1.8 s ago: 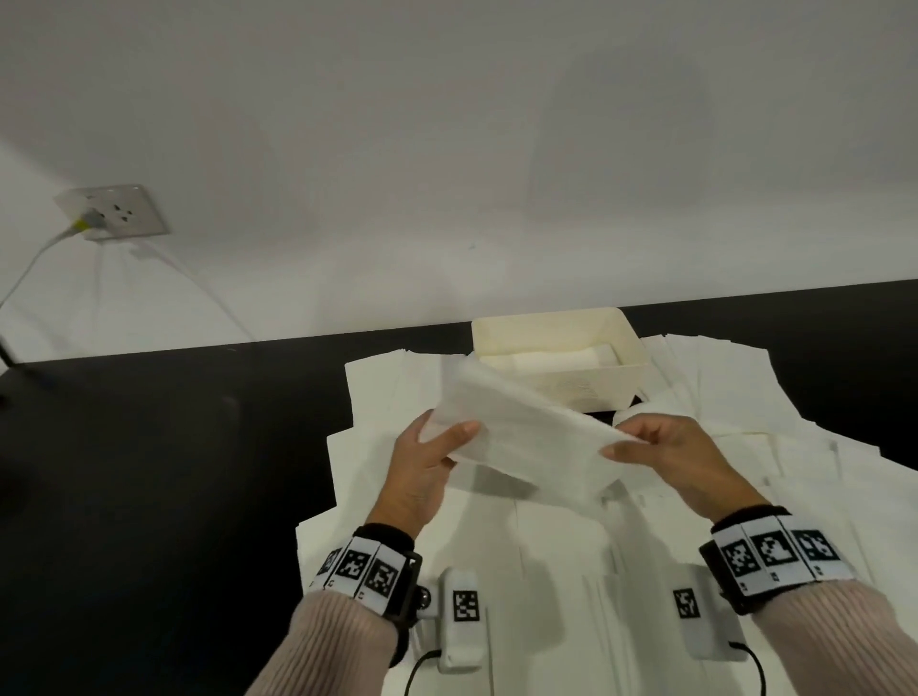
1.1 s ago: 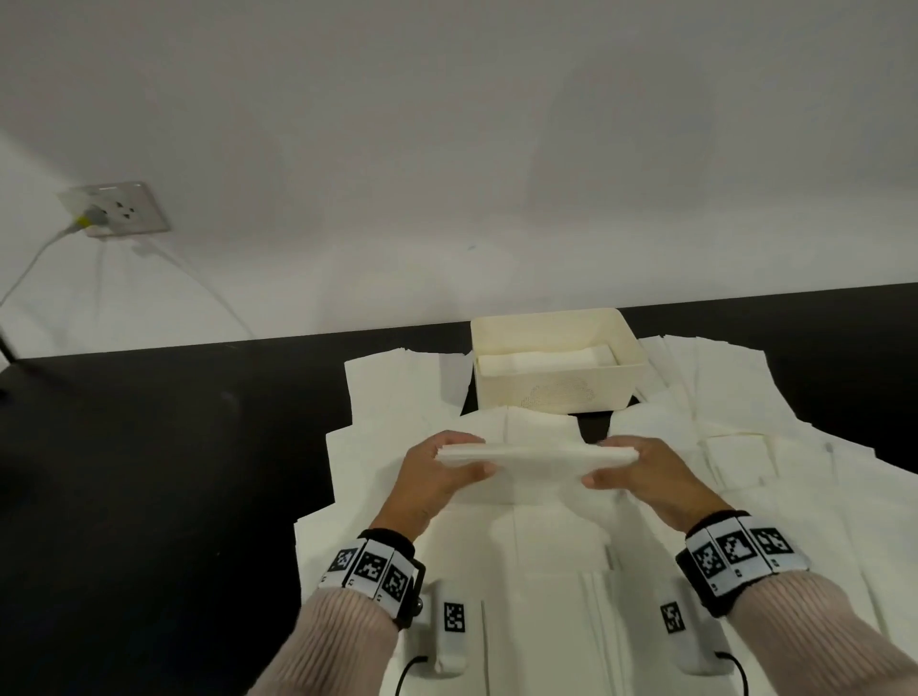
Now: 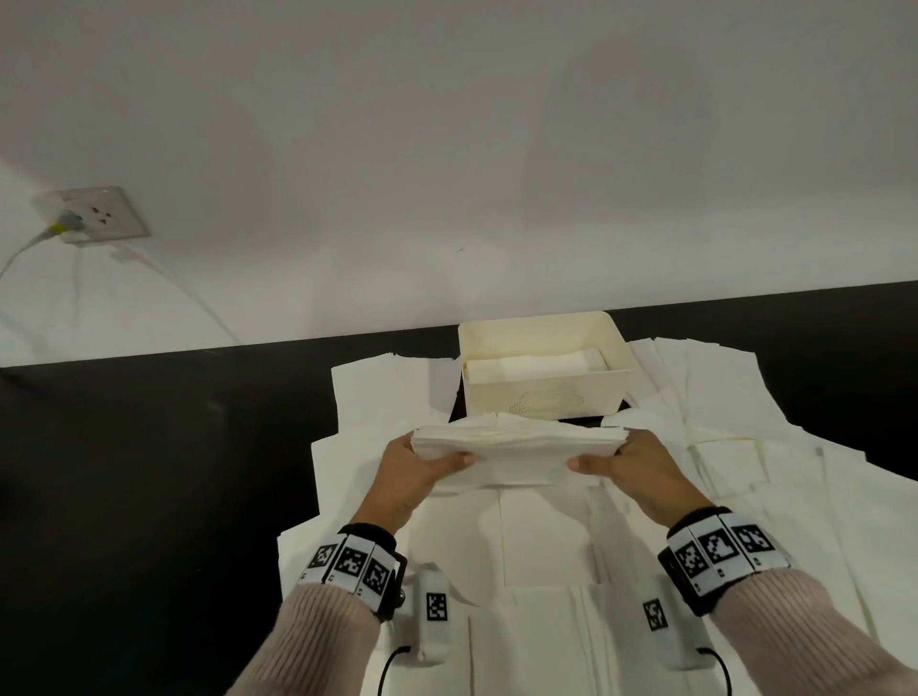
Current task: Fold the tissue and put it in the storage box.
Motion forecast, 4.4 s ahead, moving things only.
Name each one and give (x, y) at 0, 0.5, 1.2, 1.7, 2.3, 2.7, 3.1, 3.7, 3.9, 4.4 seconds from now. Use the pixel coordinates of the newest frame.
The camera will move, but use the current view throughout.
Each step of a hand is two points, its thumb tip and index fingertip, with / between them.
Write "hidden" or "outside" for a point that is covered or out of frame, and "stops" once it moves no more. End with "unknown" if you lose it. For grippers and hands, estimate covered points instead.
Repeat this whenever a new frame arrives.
white tissue stack: (519, 455) (528, 460) (543, 326) (541, 358) (535, 363) stops
white tissue stack: hidden hidden hidden hidden hidden (426, 548) (405, 597) (395, 564) (393, 542) (401, 529)
left hand: (471, 461)/(460, 435) (482, 471)/(464, 440) (488, 319)/(454, 288) (481, 350)/(482, 357) (495, 331)/(495, 333) (338, 442)/(338, 451) (335, 552)/(297, 570) (328, 542)/(319, 540) (320, 511)/(315, 509) (344, 473)/(346, 480)
right hand: (566, 465)/(572, 441) (575, 474)/(579, 442) (613, 313)/(621, 273) (602, 334)/(592, 350) (572, 347)/(573, 346) (493, 459)/(492, 444) (462, 526)/(491, 482) (470, 497)/(498, 476) (464, 487)/(492, 470) (448, 468)/(477, 452)

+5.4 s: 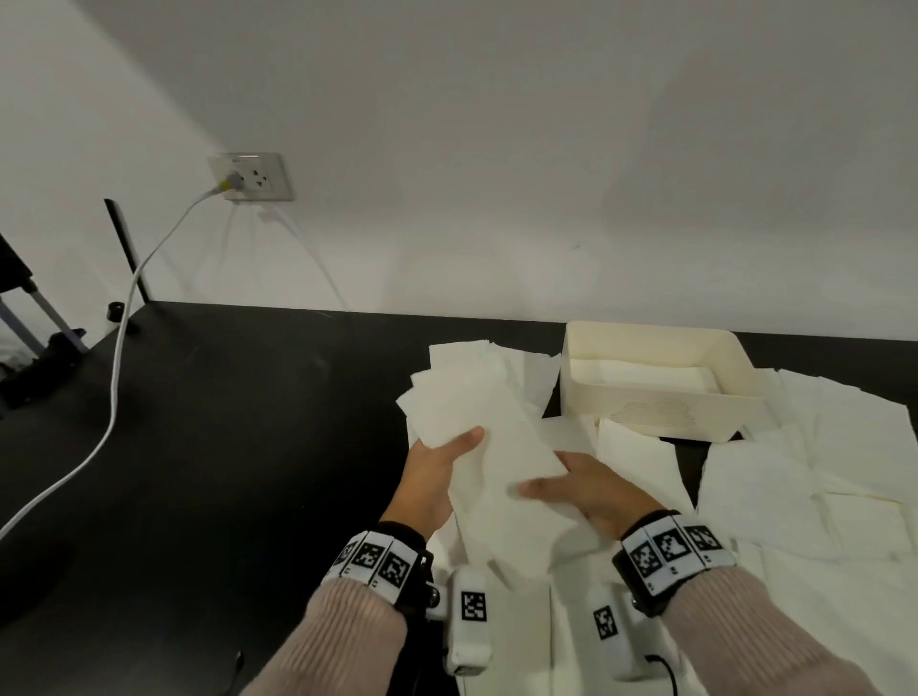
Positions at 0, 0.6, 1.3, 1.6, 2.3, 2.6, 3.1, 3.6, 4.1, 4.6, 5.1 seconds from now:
white tissue stack: (495, 466) (585, 475) (600, 474) (595, 484) (602, 469) (596, 462) (607, 449) (596, 407) (603, 478) (602, 471) (603, 463)
left hand: (486, 432)/(479, 410) (519, 475)/(512, 449) (550, 468)/(539, 435) (557, 475)/(537, 438) (547, 451)/(540, 430) (553, 466)/(542, 441) (552, 439)/(548, 413) (617, 399)/(602, 372) (548, 483)/(543, 456) (556, 466)/(548, 436) (567, 461)/(552, 422)
right hand: (506, 492)/(516, 473) (642, 479)/(656, 459) (653, 499)/(656, 468) (630, 503)/(637, 476) (650, 474)/(664, 452) (632, 494)/(642, 456) (655, 458)/(658, 433) (629, 483)/(625, 444) (672, 482)/(673, 458) (660, 493)/(659, 466) (651, 487)/(654, 451)

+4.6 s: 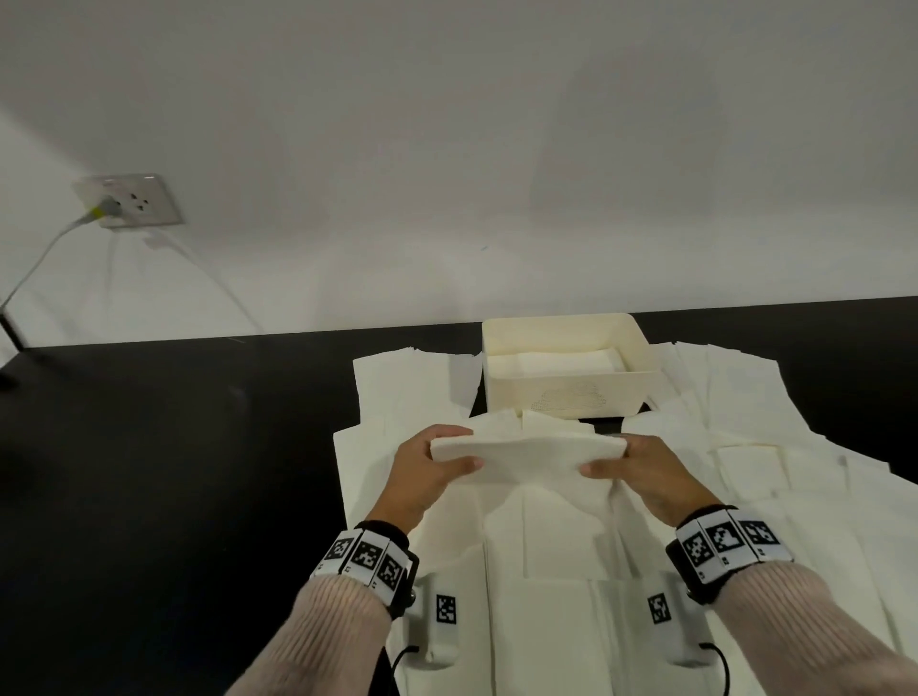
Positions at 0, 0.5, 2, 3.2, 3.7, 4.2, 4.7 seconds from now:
white tissue stack: (528, 459) (529, 452) (557, 312) (573, 361) (559, 362) stops
white tissue stack: hidden hidden hidden hidden (714, 629) (737, 643) (735, 656)
left hand: (480, 462)/(470, 434) (490, 455)/(473, 420) (506, 309)/(474, 281) (531, 331)/(528, 322) (633, 555)/(604, 555) (668, 577)/(590, 541) (694, 591)/(657, 581)
right hand: (577, 472)/(574, 446) (569, 468)/(570, 433) (626, 296)/(642, 268) (622, 333)/(624, 326) (787, 572)/(825, 551) (736, 577)/(769, 547) (727, 588)/(734, 584)

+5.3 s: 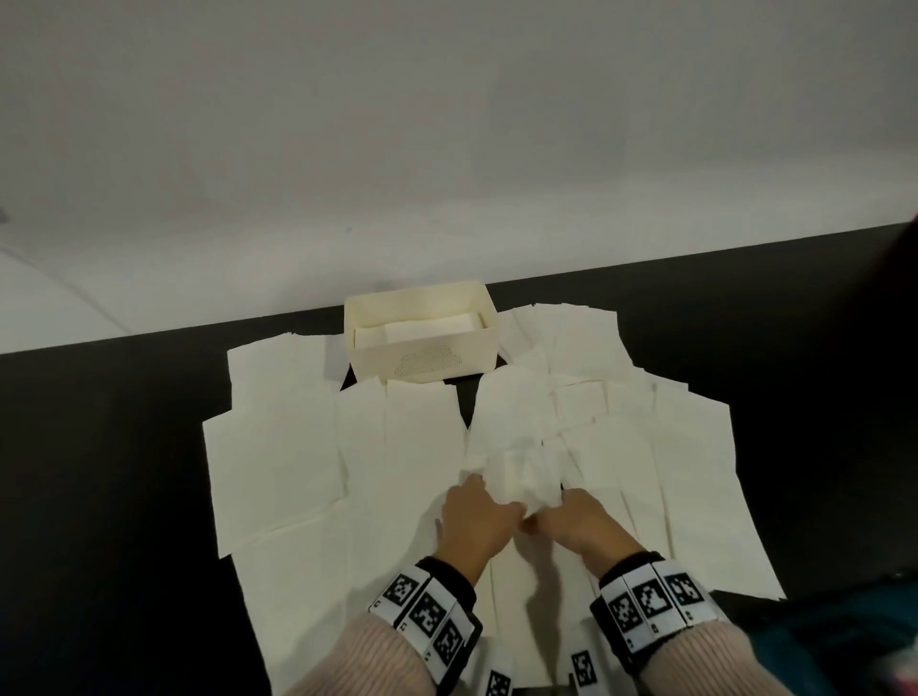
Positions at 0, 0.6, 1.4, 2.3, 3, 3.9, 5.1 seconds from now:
white tissue stack: (534, 542) (556, 533) (546, 478) (546, 461) (533, 484) (538, 460) (527, 496)
left hand: (521, 502)/(487, 481) (524, 475)/(476, 458) (535, 435)/(528, 416) (499, 481)/(488, 467) (491, 491)/(466, 434) (486, 470)/(480, 454) (472, 493)/(462, 473)
right hand: (522, 519)/(529, 508) (565, 507)/(568, 488) (539, 512)/(534, 476) (586, 473)/(593, 446) (582, 505)/(582, 451) (579, 469)/(586, 454) (567, 517)/(568, 485)

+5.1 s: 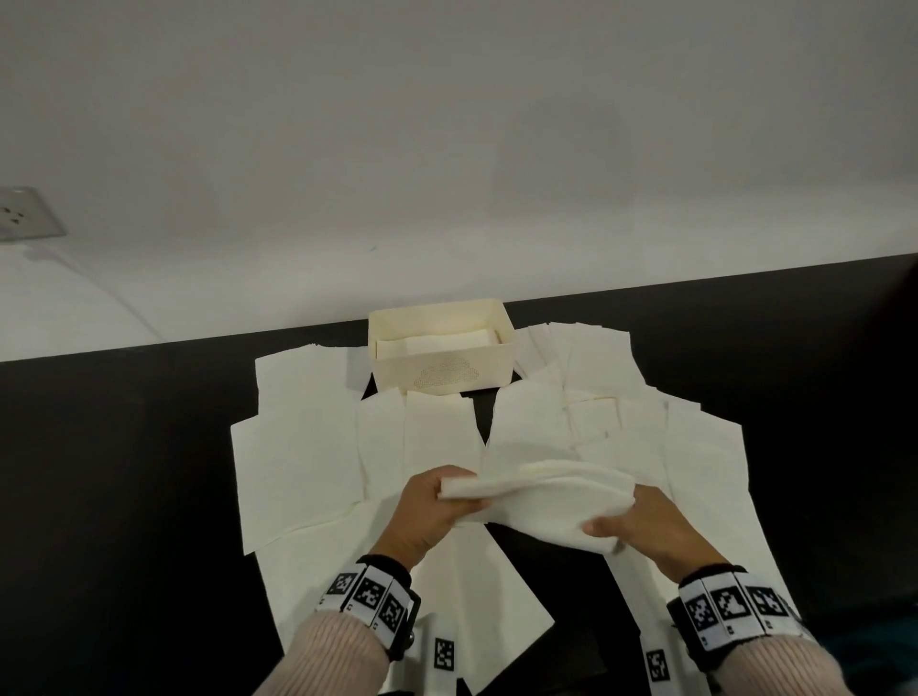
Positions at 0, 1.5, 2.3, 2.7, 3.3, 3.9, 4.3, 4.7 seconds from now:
white tissue stack: (542, 504) (555, 462) (545, 458) (546, 468) (521, 502) stops
left hand: (488, 500)/(480, 480) (578, 470)/(543, 417) (557, 463)/(498, 415) (547, 437)/(517, 409) (477, 502)/(460, 467) (489, 489)/(470, 471) (480, 494)/(468, 482) (477, 502)/(460, 475)
right hand: (581, 528)/(582, 496) (538, 483)/(545, 442) (541, 493)/(546, 469) (539, 516)/(545, 499) (569, 513)/(567, 488) (556, 504)/(560, 484) stops

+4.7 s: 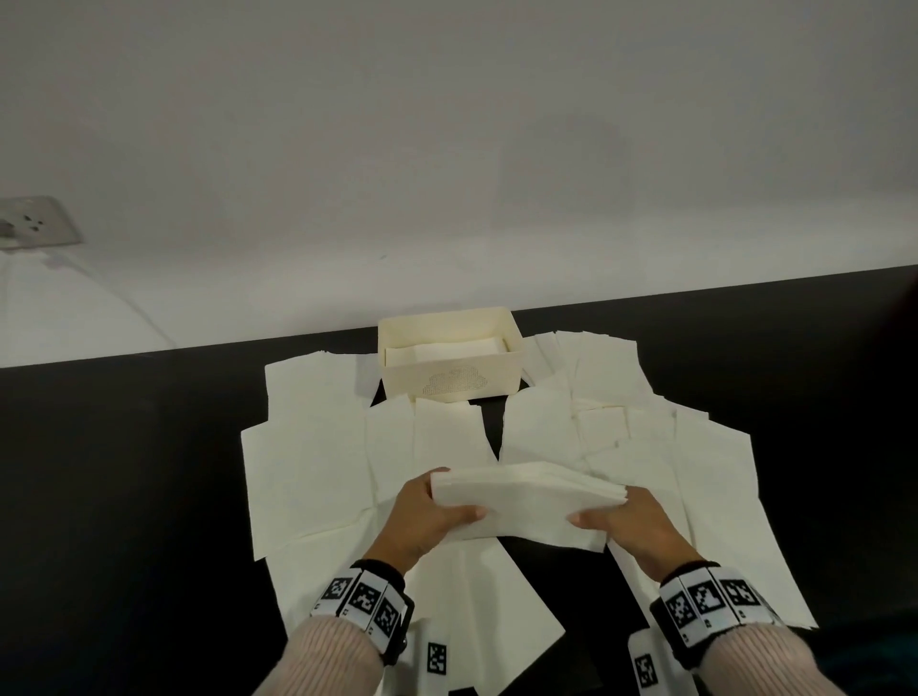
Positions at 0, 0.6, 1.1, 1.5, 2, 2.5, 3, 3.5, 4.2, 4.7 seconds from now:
white tissue stack: (528, 505) (526, 501) (517, 502) (516, 483) (466, 339) (449, 356) (464, 343) (447, 350) stops
white tissue stack: (703, 502) (703, 502) (703, 502) (703, 502) hidden hidden hidden (682, 522) (673, 537) (670, 533)
left hand: (487, 510)/(470, 482) (483, 508)/(478, 485) (469, 507)/(459, 482) (469, 492)/(457, 476) (417, 324)/(394, 310) (404, 335)/(398, 338) (442, 327)/(441, 323) (629, 514)/(604, 504) (630, 502)/(601, 478) (656, 496)/(634, 468)
right hand: (569, 518)/(574, 494) (569, 511)/(572, 487) (559, 521)/(561, 495) (561, 484)/(563, 467) (519, 309)/(518, 283) (494, 335)/(484, 336) (498, 319)/(498, 310) (722, 516)/(747, 513) (706, 511)/(742, 499) (684, 495)/(700, 495)

